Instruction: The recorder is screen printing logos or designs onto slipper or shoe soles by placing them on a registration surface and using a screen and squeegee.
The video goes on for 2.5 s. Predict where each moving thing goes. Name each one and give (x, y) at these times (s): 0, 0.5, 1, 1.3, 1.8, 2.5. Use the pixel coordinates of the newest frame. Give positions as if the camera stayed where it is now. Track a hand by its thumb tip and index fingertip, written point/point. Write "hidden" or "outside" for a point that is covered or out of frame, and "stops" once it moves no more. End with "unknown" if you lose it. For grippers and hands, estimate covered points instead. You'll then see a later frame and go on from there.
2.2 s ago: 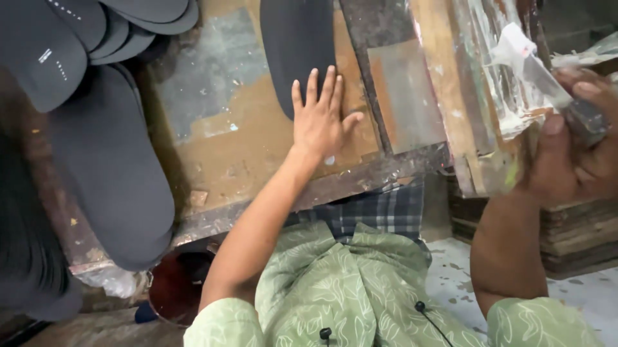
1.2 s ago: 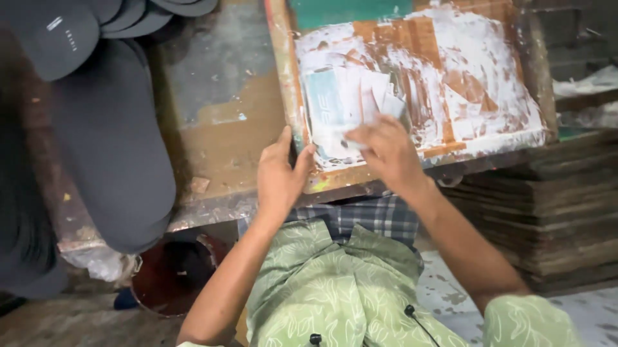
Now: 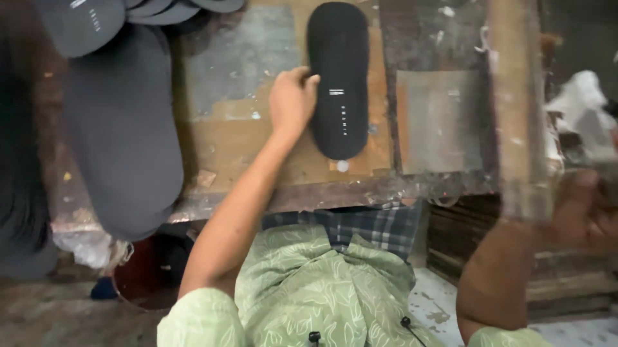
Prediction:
wooden screen printing frame: (526, 87) (528, 95) (530, 105) (531, 113) (510, 108) (425, 88)
small ink-covered squeegee: (589, 116) (590, 117) (590, 120) (591, 121) (560, 117) (359, 90)
black insole: (338, 81) (158, 4) stops
black insole: (124, 130) (124, 130) (283, 116) (341, 66) (358, 79) hidden
left hand: (312, 76)/(305, 71) (150, 56)/(100, 28) (318, 179)/(310, 150) (389, 144)/(371, 102) (381, 164)/(373, 117) (323, 162)/(306, 134)

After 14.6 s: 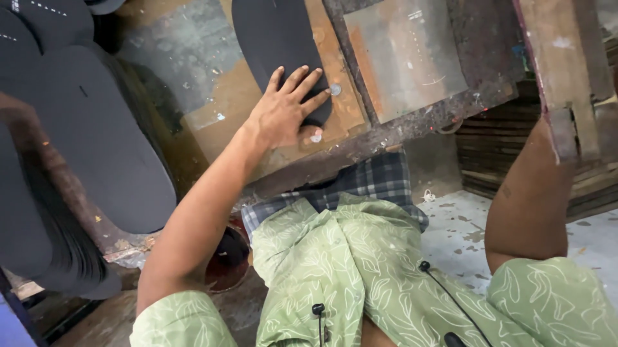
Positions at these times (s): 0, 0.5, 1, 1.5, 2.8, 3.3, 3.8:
wooden screen printing frame: hidden hidden (361, 25) (362, 29) (408, 24) outside outside
small ink-covered squeegee: hidden hidden (389, 68) (323, 129) (452, 43) hidden hidden
black insole: (280, 50) (272, 46) hidden hidden (266, 40) outside hidden
black insole: (104, 142) (104, 142) (104, 142) (104, 142) (104, 142) (104, 142) (134, 138)
left hand: (318, 133)/(327, 91) (326, 140)/(326, 103) (257, 118)/(252, 104) (269, 121)/(250, 109) (237, 57)/(230, 57) outside (194, 200)/(174, 169)

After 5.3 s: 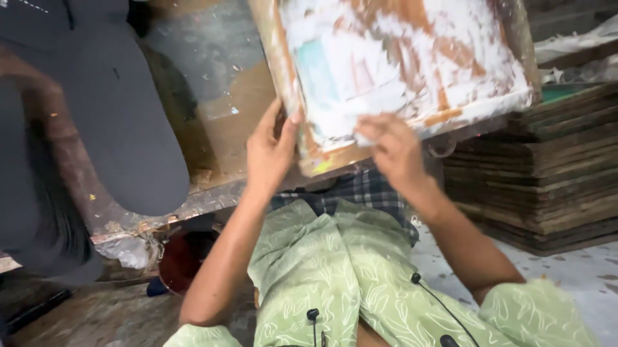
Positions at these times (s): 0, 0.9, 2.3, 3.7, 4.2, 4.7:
wooden screen printing frame: (396, 48) (382, 52) hidden (397, 56) (397, 55) (411, 50)
small ink-covered squeegee: (369, 133) (340, 143) hidden (361, 145) (320, 90) (398, 109)
black insole: (127, 120) (127, 120) (174, 109) hidden hidden (284, 53)
left hand: (296, 118)/(281, 100) (300, 133)/(280, 106) (238, 176)/(236, 147) (301, 129)/(279, 112) (305, 146)/(279, 121) (314, 127)/(310, 96)
right hand: (378, 138)/(360, 126) (350, 151)/(333, 135) unknown

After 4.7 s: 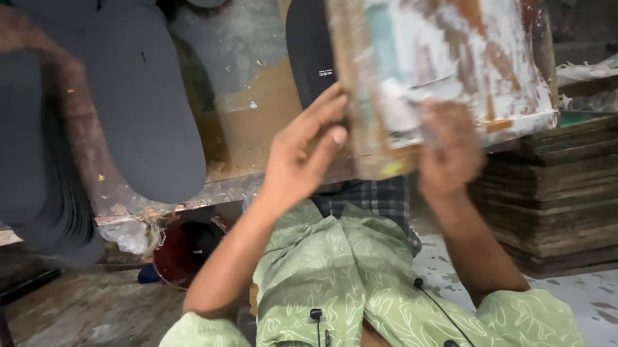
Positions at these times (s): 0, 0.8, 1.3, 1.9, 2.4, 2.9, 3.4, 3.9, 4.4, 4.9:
wooden screen printing frame: (439, 58) (525, 58) (524, 74) (524, 84) (521, 80) (482, 71) (411, 64) (405, 64) (476, 68) (522, 65)
small ink-covered squeegee: (420, 116) (566, 64) (580, 72) (584, 85) (578, 89) (503, 109) (343, 107) (339, 151) (512, 91) (556, 74)
black insole: (311, 53) (219, 19) (172, 2) (172, 2) (172, 2) (172, 2) (172, 2) (172, 2) (172, 2) hidden
black insole: (145, 106) (145, 106) (244, 112) (332, 70) (329, 68) (324, 67) (324, 67) (324, 67) (324, 67) (170, 17)
right hand: (426, 134)/(419, 119) (577, 123)/(583, 98) (590, 115)/(595, 93) (594, 122)/outside (589, 116)/(613, 93) (505, 128)/(513, 101) (351, 120)/(339, 109) (349, 163)/(333, 146) (521, 129)/(535, 112) (562, 125)/(554, 103)

